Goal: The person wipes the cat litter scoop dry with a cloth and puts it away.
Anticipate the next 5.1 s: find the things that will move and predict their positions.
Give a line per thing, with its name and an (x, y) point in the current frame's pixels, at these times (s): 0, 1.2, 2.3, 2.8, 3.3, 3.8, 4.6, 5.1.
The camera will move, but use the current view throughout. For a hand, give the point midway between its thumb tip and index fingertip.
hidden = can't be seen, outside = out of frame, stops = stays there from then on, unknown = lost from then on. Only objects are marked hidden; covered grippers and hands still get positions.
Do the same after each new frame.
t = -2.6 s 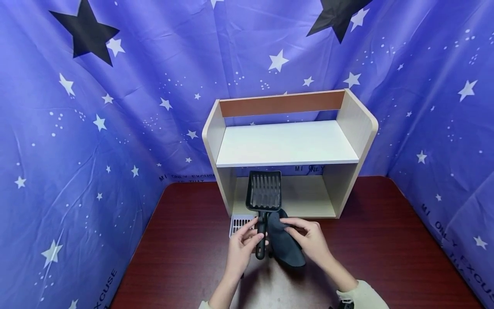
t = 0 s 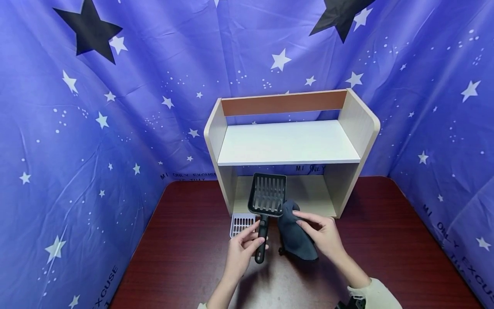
black litter scoop: (266, 206) (262, 195) (246, 167) (240, 153) (237, 144) (236, 139) (237, 142) (236, 143)
dark gray cloth: (295, 233) (291, 242) (295, 243) stops
left hand: (265, 231) (260, 222) (246, 192) (241, 175) (238, 162) (237, 152) (235, 150) (233, 155)
right hand: (300, 218) (299, 225) (304, 225) stops

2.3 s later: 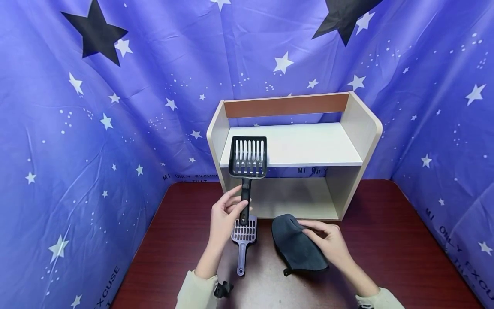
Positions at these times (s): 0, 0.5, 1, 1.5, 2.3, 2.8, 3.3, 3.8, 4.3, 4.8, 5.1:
black litter scoop: (248, 168) (242, 154) (239, 145) (239, 141) (239, 144) stops
left hand: (247, 194) (243, 177) (241, 164) (239, 154) (237, 152) (235, 156) (234, 163) (234, 171) (234, 186) (233, 210) (233, 223)

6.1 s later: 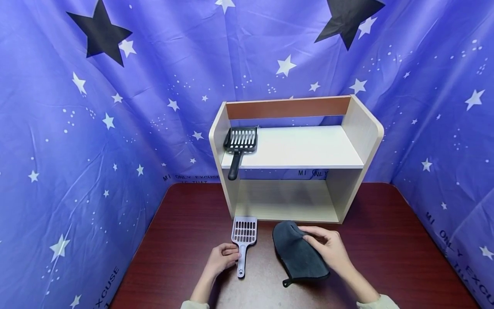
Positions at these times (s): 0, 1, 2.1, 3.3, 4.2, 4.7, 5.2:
lavender litter scoop: (243, 239) (243, 240) (252, 230) (262, 228) (273, 240) (276, 241) (278, 240)
left hand: (241, 254) (244, 261) (245, 249) (246, 244) (256, 247) (261, 250) (263, 249)

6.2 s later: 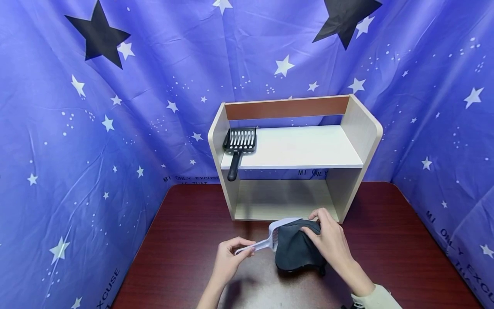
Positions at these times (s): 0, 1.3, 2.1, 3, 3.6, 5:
dark gray cloth: (298, 245) (298, 244) (296, 245) (299, 245) (305, 240) (314, 227)
left hand: (258, 248) (258, 246) (263, 247) (262, 246) (256, 245) (248, 241)
right hand: (311, 225) (305, 226) (298, 228) (308, 224) (315, 221) (323, 212)

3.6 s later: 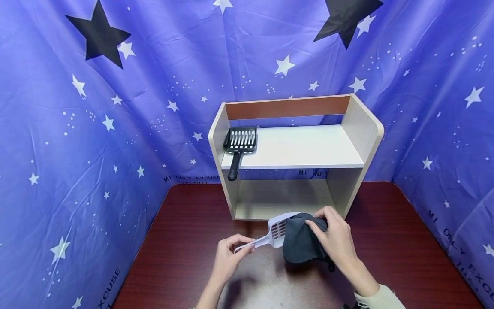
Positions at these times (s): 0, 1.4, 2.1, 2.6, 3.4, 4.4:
lavender litter scoop: (275, 233) (275, 237) (282, 244) (283, 244) (279, 241) (272, 233)
dark gray cloth: (306, 239) (315, 227) (299, 230) (294, 232) (294, 234) (305, 237)
left hand: (257, 245) (248, 241) (255, 244) (256, 243) (253, 240) (245, 236)
right hand: (316, 221) (324, 212) (302, 222) (296, 226) (297, 227) (306, 224)

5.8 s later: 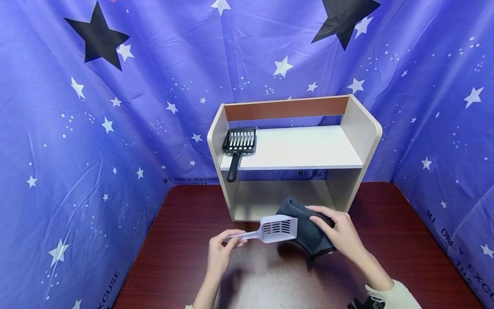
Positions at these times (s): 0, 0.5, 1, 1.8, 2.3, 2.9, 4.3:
dark gray cloth: (309, 229) (301, 221) (293, 222) (287, 224) (287, 226) (291, 228) (307, 235)
right hand: (313, 214) (306, 211) (294, 216) (288, 228) (293, 229) (298, 227) (314, 220)

